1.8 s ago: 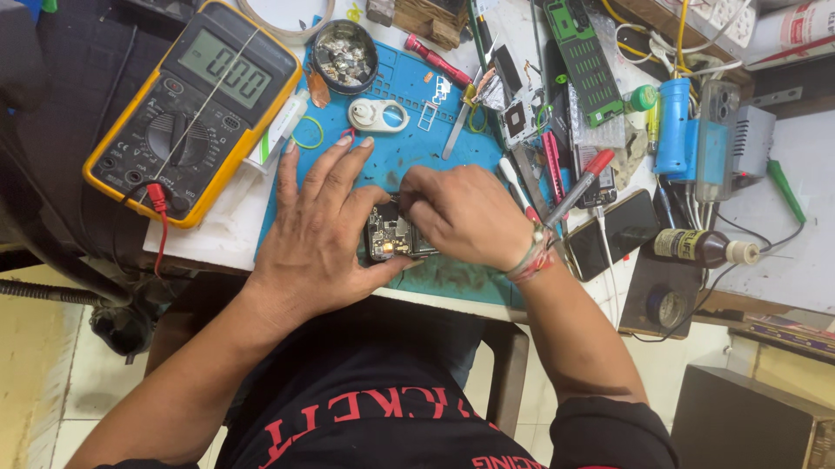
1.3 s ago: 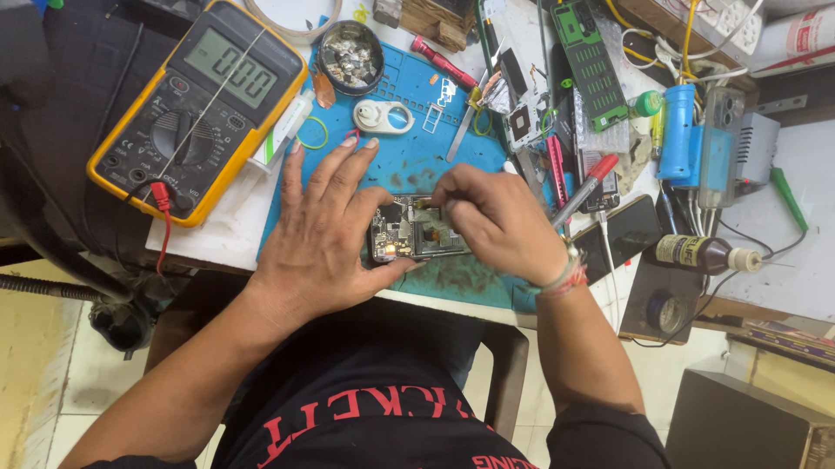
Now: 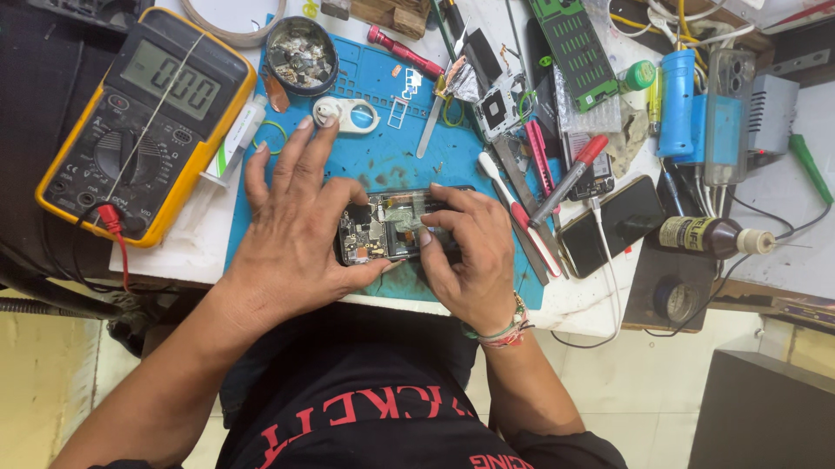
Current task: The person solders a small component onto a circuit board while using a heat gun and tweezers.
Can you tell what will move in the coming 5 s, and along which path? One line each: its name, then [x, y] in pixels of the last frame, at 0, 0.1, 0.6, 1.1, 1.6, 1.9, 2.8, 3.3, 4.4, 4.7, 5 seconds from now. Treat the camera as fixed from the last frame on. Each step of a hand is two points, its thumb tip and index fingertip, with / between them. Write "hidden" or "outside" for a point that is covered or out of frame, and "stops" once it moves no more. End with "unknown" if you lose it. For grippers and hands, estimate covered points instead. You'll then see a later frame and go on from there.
opened smartphone body: [407, 225] [407, 226] [406, 223] [405, 223] [404, 224] [405, 223] [404, 224] [403, 222] [462, 198] [446, 144] [446, 153]
small circuit board: [361, 233] [363, 234] [367, 236] [367, 229] [365, 230] [365, 227] [359, 231] [360, 233] [337, 208] [385, 237] [406, 263]
left hand: [385, 267]/[357, 202] [385, 265]/[359, 202] [384, 269]/[359, 217] [386, 267]/[348, 205] [383, 271]/[343, 204] [383, 267]/[345, 200] [379, 271]/[352, 207] [379, 270]/[364, 183] [326, 182]/[360, 156] [358, 244]/[397, 233] [368, 278]/[402, 265]

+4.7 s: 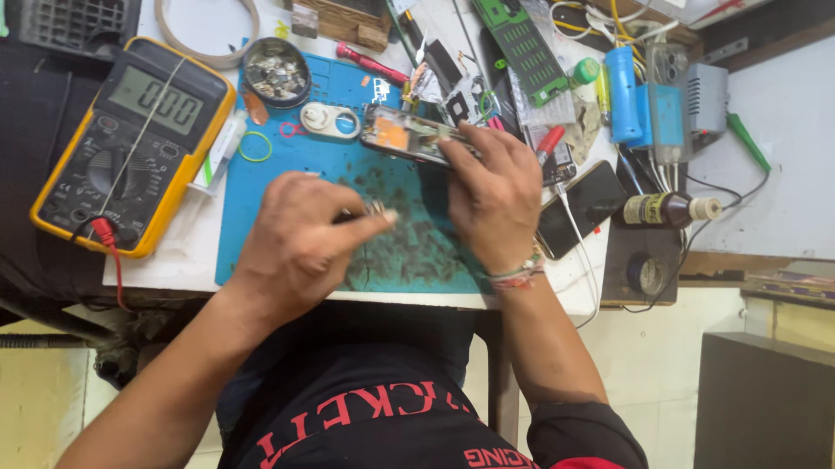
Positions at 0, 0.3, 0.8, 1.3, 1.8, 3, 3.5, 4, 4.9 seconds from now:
opened smartphone body: [424, 139] [425, 148] [431, 155] stops
small circuit board: [369, 212] [388, 239] [376, 232] [374, 229] [379, 219] [406, 238] [403, 245] stops
pink utility knife: [497, 126] [497, 126] [497, 126] [497, 126] [497, 126] [497, 126] [507, 161] [530, 197] [512, 255]
left hand: [348, 234]/[383, 220] [360, 267]/[391, 251] [376, 266]/[359, 207] [374, 261]/[359, 201] [376, 254]/[357, 198] [385, 281]/[370, 226] unknown
right hand: [459, 173]/[447, 137] [456, 193]/[444, 148] [513, 214]/[530, 195] [493, 228]/[509, 207] [482, 232]/[495, 213] [542, 200]/[554, 184] [526, 191]/[539, 186] [563, 240]/[575, 213] [476, 259]/[497, 240]

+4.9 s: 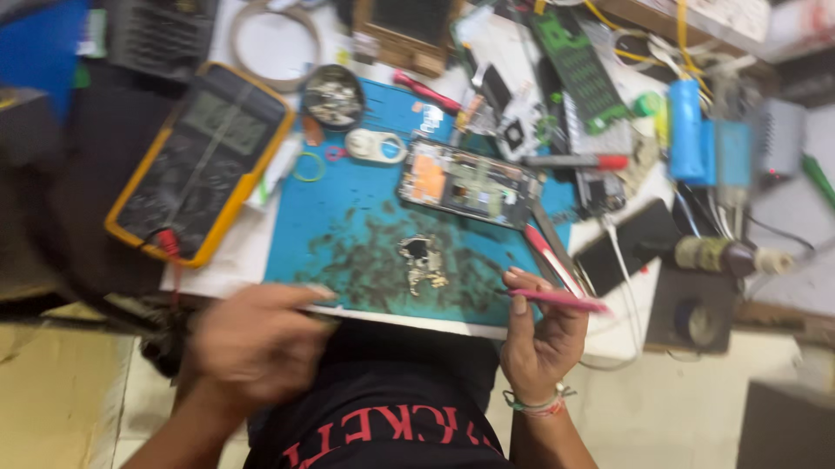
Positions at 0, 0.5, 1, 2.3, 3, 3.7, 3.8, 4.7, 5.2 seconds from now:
pink utility knife: [557, 300] [544, 361] [406, 398] [542, 347] [538, 351] stops
black and yellow heat gun: hidden hidden [172, 250] [436, 194] [428, 188] [426, 187] [426, 185] [421, 189] [423, 191]
right hand: [519, 298]/[543, 283] [517, 321]/[537, 319] [411, 396]/[403, 414] [512, 310]/[520, 299] [501, 310]/[514, 303] [498, 313]/[508, 304] stops

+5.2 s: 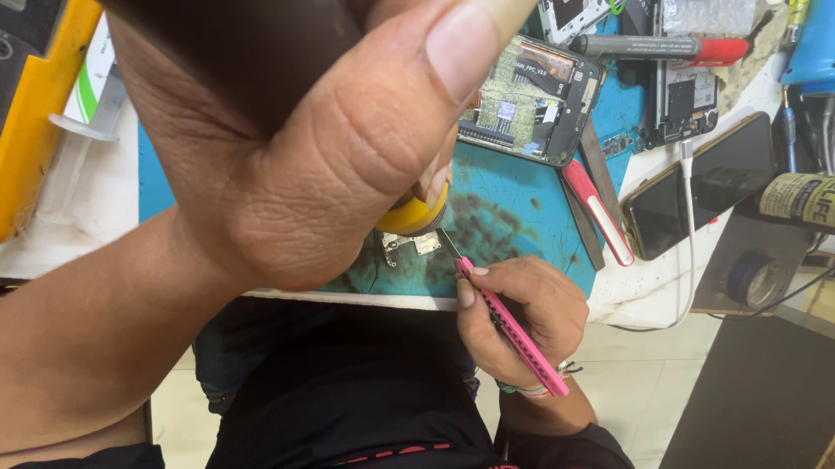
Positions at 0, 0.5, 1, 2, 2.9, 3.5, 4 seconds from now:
black and yellow heat gun: [287, 76] [292, 76] [279, 78] [277, 82] [275, 82] stops
left hand: [463, 44]/[416, 141] [456, 48]/[421, 146] [451, 45]/[418, 139] [443, 51]/[417, 147] [451, 37]/[417, 143] [448, 50]/[420, 149] [462, 54]/[416, 158]

